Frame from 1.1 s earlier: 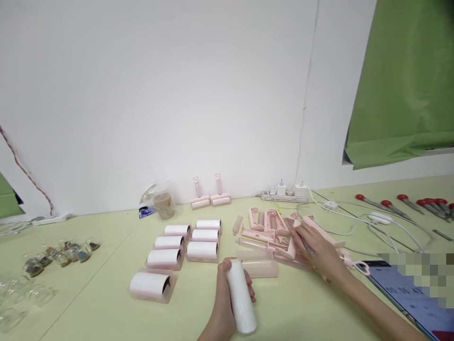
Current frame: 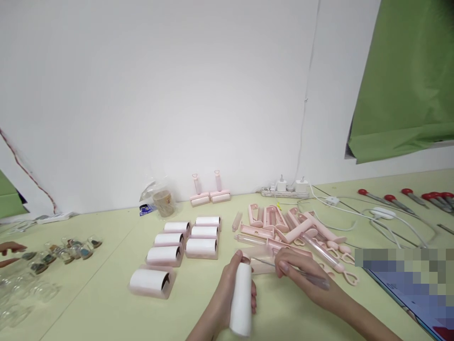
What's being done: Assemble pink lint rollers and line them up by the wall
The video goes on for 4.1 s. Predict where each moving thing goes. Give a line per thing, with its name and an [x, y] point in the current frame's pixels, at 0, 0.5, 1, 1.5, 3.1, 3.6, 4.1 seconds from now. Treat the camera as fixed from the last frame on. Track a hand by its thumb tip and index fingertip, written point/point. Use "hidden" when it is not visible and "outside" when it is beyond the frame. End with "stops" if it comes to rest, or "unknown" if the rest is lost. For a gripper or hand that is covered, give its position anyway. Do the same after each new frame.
clear-handled screwdriver: [294, 272] [310, 253] [275, 220] [340, 226] [318, 270] hidden hidden
white lint roll: [242, 298] [253, 264] [259, 236] [259, 260] [201, 258] stops
pink lint roller frame: [299, 231] [299, 231] [299, 231] [299, 231] [254, 284] [261, 274] [267, 265]
translucent pink roller cover: [261, 264] [261, 264] [261, 264] [260, 271] [201, 268] stops
left hand: [238, 248]/[254, 270] [246, 229]/[254, 242] [272, 234]/[260, 218] [276, 273]/[274, 245] [265, 279]/[264, 271] unknown
right hand: [282, 264]/[284, 281] [304, 236]/[303, 250] [254, 208]/[253, 206] [327, 200]/[316, 203] [278, 298]/[281, 288] unknown

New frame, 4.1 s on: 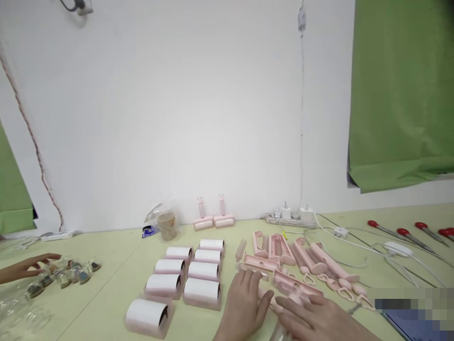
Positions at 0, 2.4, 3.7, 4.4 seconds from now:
clear-handled screwdriver: hidden [311, 264] hidden [338, 293]
white lint roll: [225, 224] [225, 224] [227, 221] [255, 267]
pink lint roller frame: [273, 301] [278, 285] stops
pink lint roller frame: [224, 218] [224, 218] [230, 215] [270, 268]
translucent pink roller cover: hidden hidden [226, 223] [259, 306]
left hand: [269, 291]/[266, 277] outside [268, 301]/[266, 281] [255, 317]/[233, 277]
right hand: [289, 317]/[273, 315] [309, 248]/[301, 257] [232, 203]/[234, 203] [301, 271]/[301, 266]

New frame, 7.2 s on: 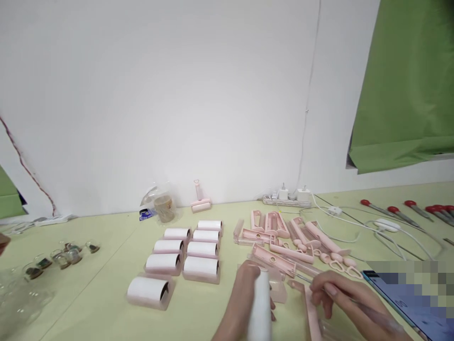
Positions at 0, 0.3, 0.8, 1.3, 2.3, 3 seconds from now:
clear-handled screwdriver: [348, 299] [314, 285] [320, 245] [314, 246] [306, 247] [314, 261]
white lint roll: [260, 306] [243, 306] [252, 251] [259, 250] [230, 242] [270, 281]
translucent pink roller cover: [277, 291] [277, 291] [277, 291] [277, 291] [277, 291] [272, 299]
left hand: [256, 266]/[260, 270] [252, 257]/[256, 271] [268, 264]/[254, 248] [270, 253]/[257, 234] [239, 235]/[228, 222] [283, 299]/[279, 263]
right hand: [319, 282]/[312, 295] [289, 269]/[287, 288] [319, 223]/[306, 244] unknown

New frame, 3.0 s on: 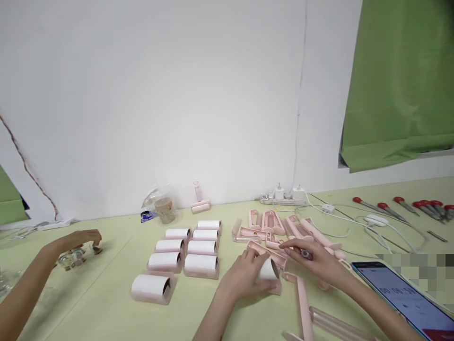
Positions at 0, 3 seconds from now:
clear-handled screwdriver: [305, 253] [326, 251]
white lint roll: [264, 271] [205, 271]
pink lint roller frame: [304, 308] [239, 289]
translucent pink roller cover: [266, 287] [206, 282]
left hand: [278, 289]/[274, 257] [246, 261]/[241, 269]
right hand: [285, 248]/[279, 250] [299, 242]/[288, 240]

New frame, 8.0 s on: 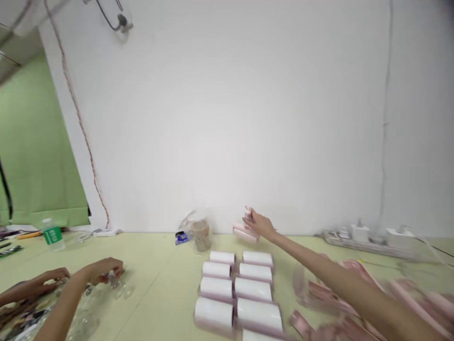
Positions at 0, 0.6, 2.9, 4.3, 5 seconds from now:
white lint roll: [245, 235] outside outside outside outside
pink lint roller frame: [246, 228] outside outside stops
translucent pink roller cover: [245, 239] outside hidden hidden hidden
right hand: [246, 217]/[247, 214] outside outside outside [361, 323]/[324, 292]

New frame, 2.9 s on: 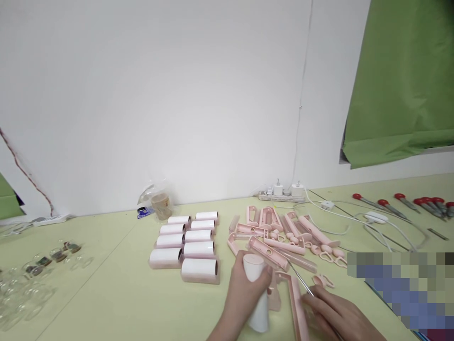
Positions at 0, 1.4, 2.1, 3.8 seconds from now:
clear-handled screwdriver: [310, 293] [299, 279] hidden hidden
white lint roll: [257, 296] [237, 278] [242, 261] [155, 273]
pink lint roller frame: [299, 308] [299, 308] [299, 308] [254, 298]
left hand: [269, 265]/[258, 264] [249, 283]/[240, 271] [253, 256]/[240, 239] [250, 301]/[246, 283]
right hand: [314, 312]/[297, 304] [300, 256]/[286, 272] [243, 234]/[233, 225] unknown

